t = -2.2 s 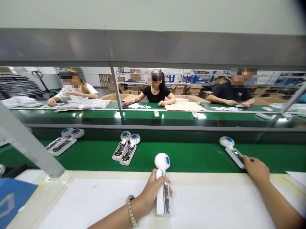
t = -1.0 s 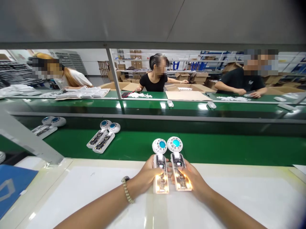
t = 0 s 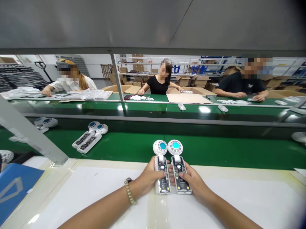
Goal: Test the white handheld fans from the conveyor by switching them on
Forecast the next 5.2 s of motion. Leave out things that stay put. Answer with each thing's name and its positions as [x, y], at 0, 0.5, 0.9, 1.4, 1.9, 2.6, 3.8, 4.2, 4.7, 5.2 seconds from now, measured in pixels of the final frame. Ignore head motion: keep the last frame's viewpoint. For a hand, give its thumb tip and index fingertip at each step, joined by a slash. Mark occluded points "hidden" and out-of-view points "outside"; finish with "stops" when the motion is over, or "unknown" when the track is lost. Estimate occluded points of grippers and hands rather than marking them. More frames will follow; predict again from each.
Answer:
white handheld fan: [162, 168] [162, 170] [162, 170] [163, 170] [149, 178] [130, 138] [106, 137] stops
white handheld fan: [179, 167] [180, 168] [180, 167] [181, 168] [189, 184] [181, 142] [157, 136] stops
white handheld fan: [300, 137] [300, 137] [300, 137] [300, 137] [300, 137] [300, 137] [300, 137] [300, 137] [300, 137] [228, 141]
left hand: [168, 175]/[165, 161] [167, 181]/[166, 163] [168, 181]/[166, 163] [169, 181]/[167, 162] [155, 150]/[162, 166] [147, 152]/[150, 143] [161, 172]/[165, 167] [161, 173]/[166, 170] [160, 169]/[164, 167] [159, 167]/[165, 166]
right hand: [178, 170]/[175, 161] [179, 172]/[175, 161] [180, 171]/[175, 160] [180, 172]/[175, 160] [192, 154]/[186, 177] [186, 155]/[181, 153] [177, 169]/[173, 176] [177, 169]/[173, 176] [178, 169]/[173, 176] [219, 140]/[216, 137]

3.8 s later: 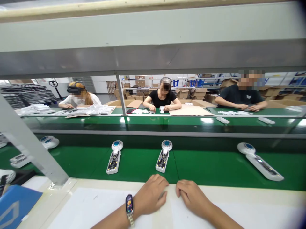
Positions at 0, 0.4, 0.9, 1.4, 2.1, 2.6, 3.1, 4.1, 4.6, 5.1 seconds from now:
white handheld fan: [261, 162] [261, 162] [261, 162] [232, 160] [179, 184] [170, 195] stops
left hand: [166, 195]/[170, 189] [165, 196]/[171, 193] [164, 192]/[169, 188] [163, 189]/[169, 188] [160, 182]/[161, 162] [159, 183]/[164, 166] stops
right hand: [183, 192]/[179, 201] [183, 192]/[179, 201] [184, 191]/[179, 200] [224, 157]/[222, 153] [178, 179]/[174, 175] [171, 194]/[166, 180] [172, 192]/[165, 181] [174, 201]/[166, 179] [174, 200]/[166, 178] [173, 198]/[166, 179]

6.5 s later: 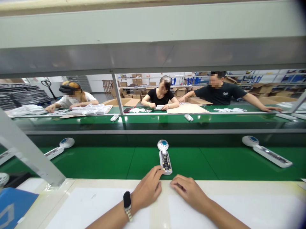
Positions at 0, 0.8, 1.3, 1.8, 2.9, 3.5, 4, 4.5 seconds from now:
white handheld fan: [267, 152] [267, 152] [267, 152] [267, 152] [211, 152] [160, 191] [164, 192] [164, 191]
left hand: [159, 183]/[168, 172] [158, 181]/[165, 178] [158, 182]/[165, 180] [158, 182]/[165, 181] [158, 183]/[165, 182] [155, 177]/[161, 162] stops
right hand: [174, 185]/[171, 188] [173, 187]/[172, 190] [175, 190]/[174, 192] [176, 190]/[176, 193] [214, 154]/[218, 158] [165, 199]/[160, 188] [165, 189]/[162, 190] [165, 189]/[162, 189]

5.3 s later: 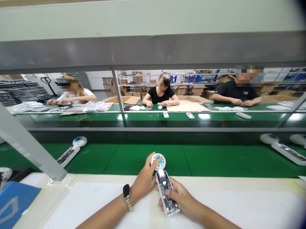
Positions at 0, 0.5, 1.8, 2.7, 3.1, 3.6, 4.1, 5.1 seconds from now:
white handheld fan: [165, 184] [165, 185] [70, 152] stops
white handheld fan: [284, 149] [284, 149] [284, 149] [284, 149] [228, 146] [214, 150] [185, 177] [178, 189]
left hand: [155, 174]/[161, 159] [155, 174]/[161, 159] [162, 178]/[165, 171] [161, 178]/[165, 171] [160, 179]/[166, 177] [159, 178]/[165, 173] [158, 177]/[162, 160] [158, 178]/[166, 163]
right hand: [165, 190]/[161, 185] [165, 189]/[161, 184] [180, 160]/[190, 152] [178, 169]/[174, 169] [229, 150]/[227, 147] [213, 152]/[213, 155] [182, 171]/[178, 173] [177, 190]/[168, 179]

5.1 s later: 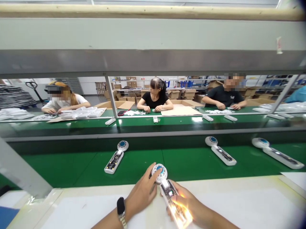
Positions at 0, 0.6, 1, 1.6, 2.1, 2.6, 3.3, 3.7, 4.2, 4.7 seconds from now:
white handheld fan: [172, 197] [173, 196] [173, 197] [172, 196] [173, 195] [195, 159] [197, 157] stops
white handheld fan: [220, 151] [220, 151] [220, 151] [220, 151] [220, 151] [220, 151] [220, 151] [220, 151] [166, 165] [165, 202]
white handheld fan: [277, 154] [277, 154] [277, 154] [277, 154] [277, 154] [277, 154] [228, 156] [233, 159] hidden hidden
left hand: [153, 186]/[161, 169] [154, 186]/[161, 169] [154, 185]/[161, 168] [154, 186]/[161, 168] [154, 185]/[160, 167] [155, 185]/[159, 168] [156, 184]/[158, 172] [158, 166]/[150, 155] [156, 153]/[153, 155] [152, 180]/[152, 171]
right hand: [172, 197]/[164, 186] [173, 204]/[164, 183] [174, 206]/[164, 182] [173, 206]/[164, 182] [176, 202]/[166, 181] [192, 163]/[199, 150] [229, 156]/[230, 155] [211, 155]/[212, 161] [192, 169]/[189, 167] [184, 178]/[180, 170]

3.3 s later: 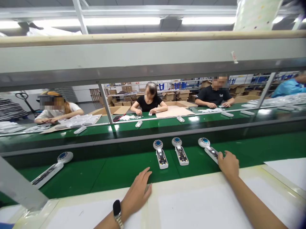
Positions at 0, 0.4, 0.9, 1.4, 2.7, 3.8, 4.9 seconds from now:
white handheld fan: [161, 155] [161, 155] [152, 162] [144, 187] [143, 183] [145, 184] [136, 193]
white handheld fan: [212, 151] [209, 153] [207, 177] [179, 186] [170, 178] [171, 178] [186, 188]
left hand: [150, 185]/[152, 173] [153, 168]/[145, 158] [150, 155]/[148, 158] [147, 181]/[146, 173] [150, 188]/[148, 176] [151, 192]/[149, 176] [137, 166]/[146, 178]
right hand: [218, 152]/[220, 151] [202, 152]/[203, 159] [183, 167]/[181, 165] [175, 176]/[173, 169] [174, 177]/[172, 169] [175, 181]/[172, 168] [185, 162]/[180, 178]

